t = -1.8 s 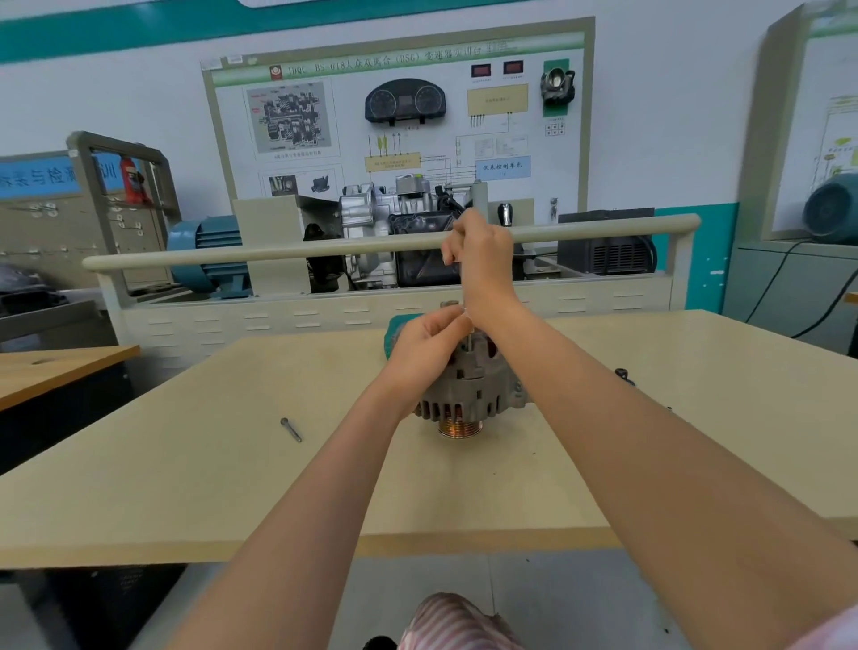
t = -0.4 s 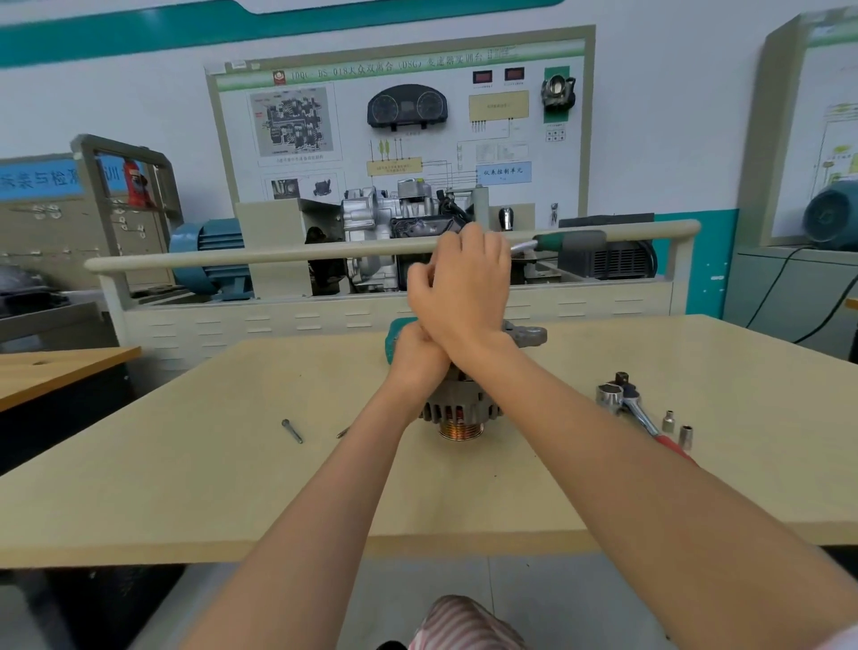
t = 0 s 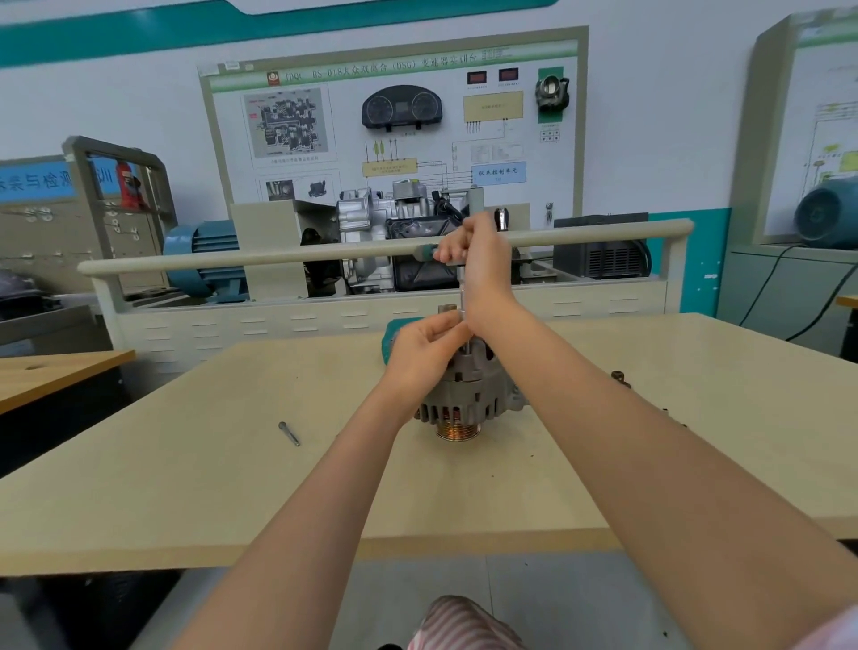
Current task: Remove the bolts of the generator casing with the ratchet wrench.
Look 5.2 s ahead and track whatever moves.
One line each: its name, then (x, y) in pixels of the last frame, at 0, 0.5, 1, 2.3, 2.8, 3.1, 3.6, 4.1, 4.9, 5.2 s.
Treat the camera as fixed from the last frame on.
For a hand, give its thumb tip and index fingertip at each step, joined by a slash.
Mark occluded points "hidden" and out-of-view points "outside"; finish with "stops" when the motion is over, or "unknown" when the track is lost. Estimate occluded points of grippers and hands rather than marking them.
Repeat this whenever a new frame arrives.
green-handled ratchet wrench: (440, 252) (468, 244) (511, 241) (466, 240) (458, 250) (466, 243) (429, 252) (492, 244) (464, 241) (457, 246)
long chrome socket: (463, 284) hidden hidden (465, 296) (464, 294) (465, 294) (466, 294) (464, 299) (462, 307) hidden
left hand: (472, 320)/(484, 314) (469, 320)/(485, 321) (455, 336)/(465, 346) (474, 318)/(490, 322) (477, 318)/(489, 322) (463, 327)/(476, 329) (472, 315)/(489, 314) (469, 323)/(485, 324) (471, 318)/(487, 314) (463, 324)/(479, 329)
right hand: (462, 224)/(457, 252) (450, 221)/(452, 261) (440, 250)/(441, 263) (461, 225)/(462, 255) (459, 212)/(467, 249) (440, 237)/(434, 269) (471, 214)/(464, 241) (447, 223)/(447, 264) (453, 216)/(448, 254) (443, 227)/(430, 262)

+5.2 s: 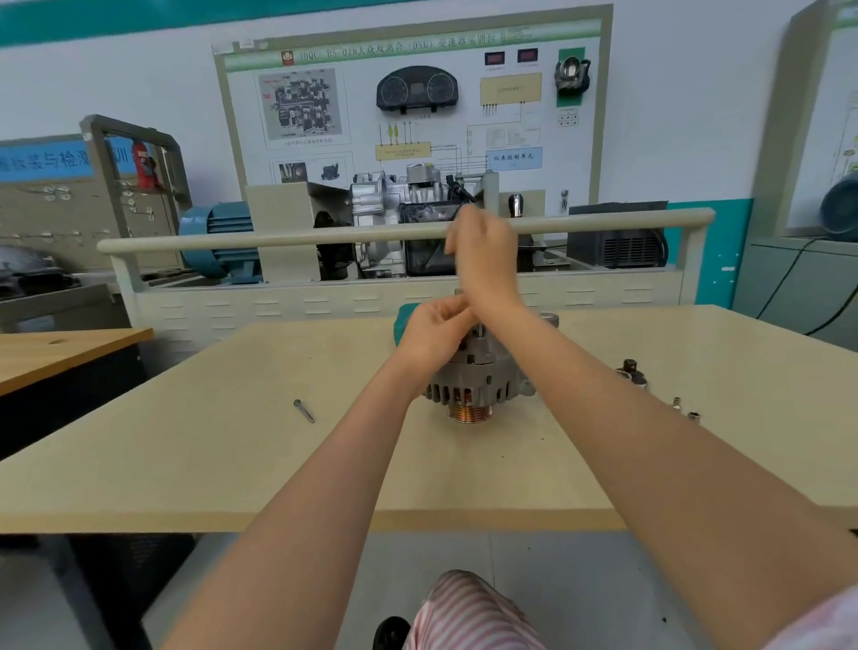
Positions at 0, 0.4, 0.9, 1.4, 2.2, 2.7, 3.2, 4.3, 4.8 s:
green-handled ratchet wrench: (476, 228) (476, 228) (534, 229) (489, 226) (475, 226) (486, 224) (549, 230) (464, 231) (447, 235)
left hand: (479, 307)/(495, 312) (485, 301)/(499, 300) (465, 318)/(478, 321) (467, 315)/(480, 323) (465, 316)/(478, 321) (487, 297)/(491, 291) (463, 308)/(473, 312) (479, 308)/(497, 313) (488, 296)/(504, 297)
right hand: (462, 209)/(449, 243) (468, 199)/(467, 240) (450, 211)/(448, 255) (455, 226)/(446, 249) (443, 220)/(442, 254) (483, 200)/(479, 228) (444, 240)/(455, 244) (478, 205)/(451, 240) (489, 201)/(491, 221)

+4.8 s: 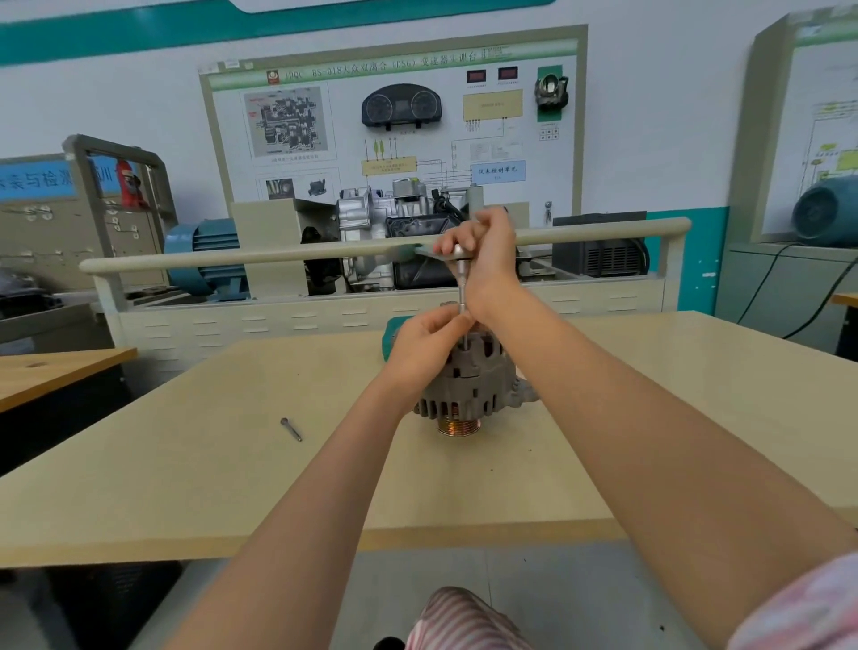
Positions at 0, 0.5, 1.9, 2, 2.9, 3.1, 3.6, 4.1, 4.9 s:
green-handled ratchet wrench: (429, 251) (515, 245) (516, 245) (490, 244) (414, 247) (475, 243) (426, 255) (529, 250) (501, 245)
left hand: (471, 310)/(487, 310) (456, 326)/(468, 332) (457, 323)/(463, 327) (460, 323)/(473, 326) (474, 315)/(486, 310) (453, 326)/(464, 327) (465, 313)/(483, 319) (458, 325)/(477, 334) (478, 311)/(492, 316)
right hand: (469, 218)/(471, 237) (440, 240)/(437, 265) (431, 255)/(441, 255) (436, 238)/(435, 264) (490, 212)/(475, 242) (423, 254)/(428, 262) (440, 229)/(426, 254) (466, 224)/(517, 218) (476, 248)/(470, 239)

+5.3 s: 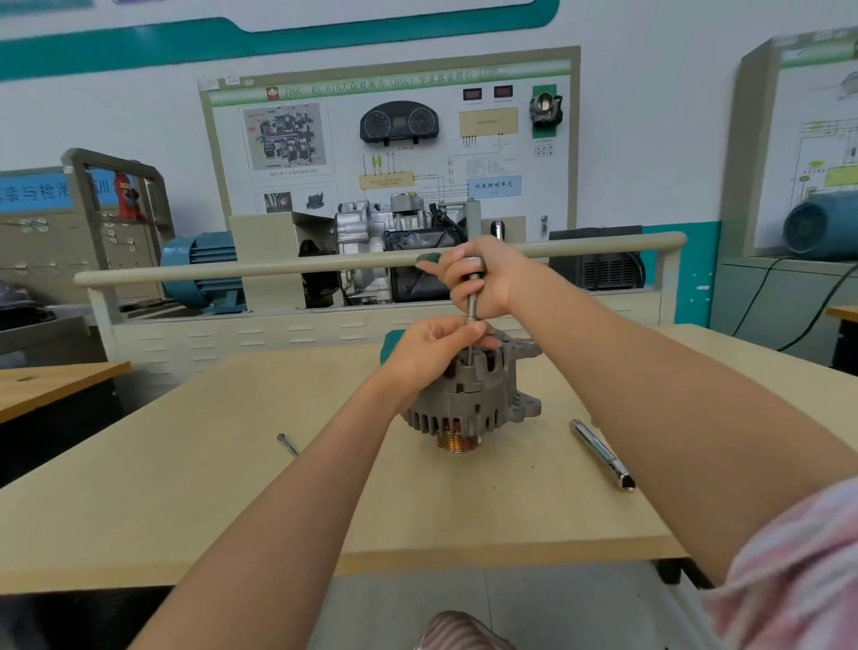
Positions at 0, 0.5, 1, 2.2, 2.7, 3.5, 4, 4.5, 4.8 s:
green-handled ratchet wrench: (452, 264) (448, 263) (446, 264) (512, 255) (514, 257) (452, 262) (454, 263) (492, 259) (484, 262)
left hand: (485, 322)/(499, 328) (485, 329)/(498, 328) (485, 328)/(497, 335) (469, 337)/(485, 353) (476, 334)/(489, 340) (483, 329)/(495, 330) stops
right hand: (448, 263)/(423, 265) (435, 268)/(416, 262) (433, 264)/(425, 256) (475, 258)/(469, 247) (481, 259)/(473, 250) (433, 253)/(426, 257) (441, 257)/(432, 254) (476, 258)/(459, 252) (470, 261)/(456, 251)

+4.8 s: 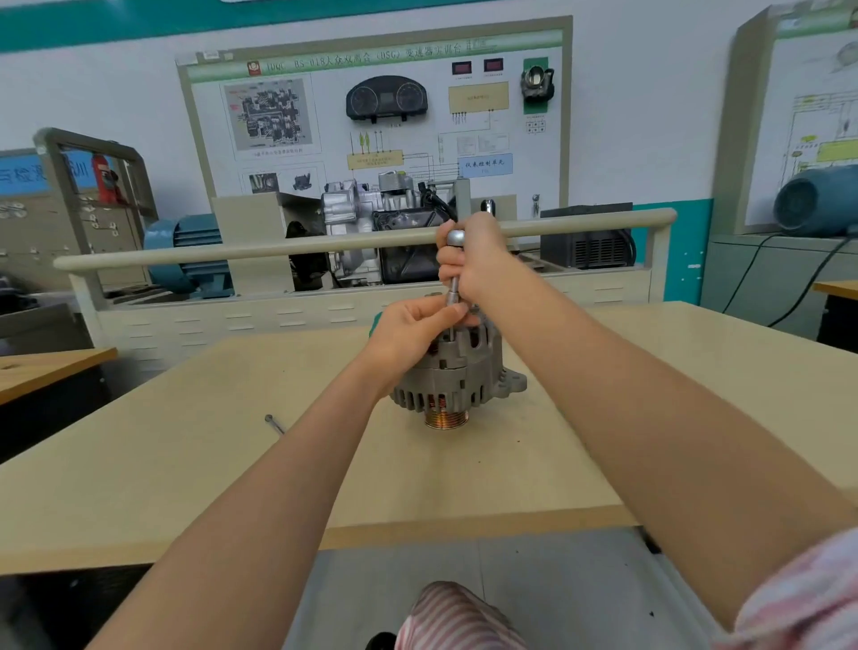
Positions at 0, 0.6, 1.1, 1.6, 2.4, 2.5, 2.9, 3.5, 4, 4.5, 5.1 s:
green-handled ratchet wrench: (466, 236) (525, 234) (527, 237) (528, 236) (515, 232) (518, 236) (533, 241) (465, 235) (524, 238) (564, 210) (569, 275)
long chrome socket: (453, 288) hidden hidden hidden hidden hidden hidden (450, 288) hidden hidden (521, 340)
long steel casing bolt: (452, 334) hidden hidden hidden hidden hidden hidden hidden hidden hidden (374, 282)
left hand: (463, 307)/(479, 304) (450, 318)/(465, 328) (451, 318)/(468, 337) (455, 316)/(469, 323) (461, 311)/(475, 318) (459, 312)/(473, 319) (455, 317)/(468, 324) (466, 310)/(476, 310) (461, 320)/(473, 313) (467, 313)/(470, 302) (362, 254)/(366, 247)
right hand: (453, 235)/(438, 224) (481, 231)/(472, 230) (488, 233)/(484, 233) (487, 232)/(488, 229) (476, 231)/(473, 232) (482, 232)/(484, 230) (488, 236)/(464, 230) (456, 232)/(445, 221) (485, 231)/(484, 229) (526, 210)/(526, 204) (538, 280)/(535, 278)

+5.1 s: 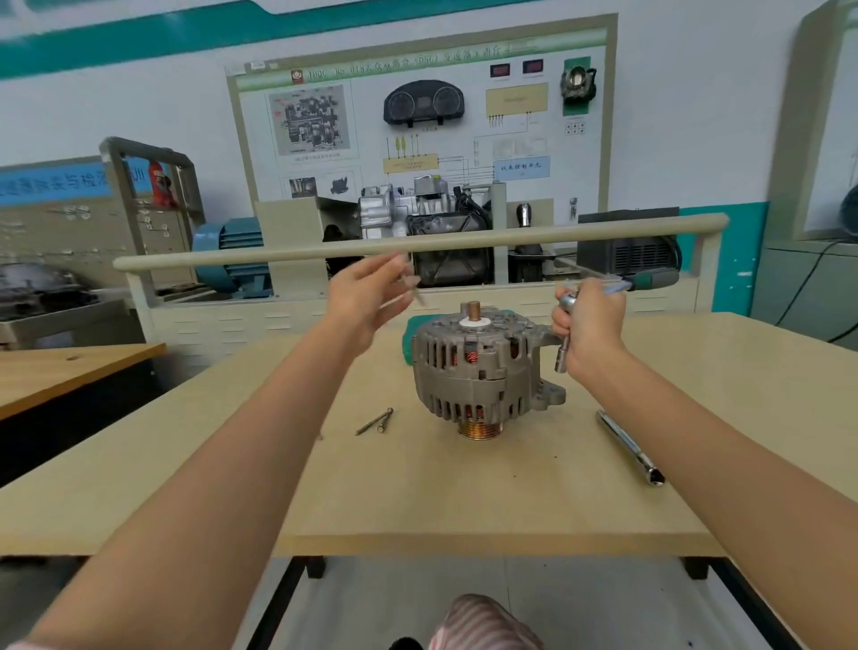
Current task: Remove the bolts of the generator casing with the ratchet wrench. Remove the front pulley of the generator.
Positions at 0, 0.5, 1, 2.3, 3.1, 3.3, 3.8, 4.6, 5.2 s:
green-handled ratchet wrench: (615, 287) (599, 289) (600, 292) (587, 394) (569, 407) (553, 409) (553, 422) (619, 452) (632, 450)
long chrome socket: (562, 352) (559, 359) (557, 360) (561, 387) (528, 371) (510, 366) (504, 365) (540, 429) (561, 446)
long steel casing bolt: (414, 291) hidden hidden (361, 418) stops
left hand: (402, 262)/(406, 255) (333, 406)/(343, 413) (384, 397)/(333, 390) (568, 384)/(564, 396) (532, 369)/(535, 382) (509, 366)/(520, 385) (508, 364)/(518, 387) (555, 424)/(537, 449) (576, 440)/(556, 463)
right hand: (581, 291)/(579, 288) (567, 295)/(566, 291) (570, 296)/(568, 291) (563, 378)/(570, 368) (543, 331)/(526, 379) (529, 345)/(506, 373) (526, 358)/(507, 358) (592, 412)/(584, 403) (623, 442)/(596, 417)

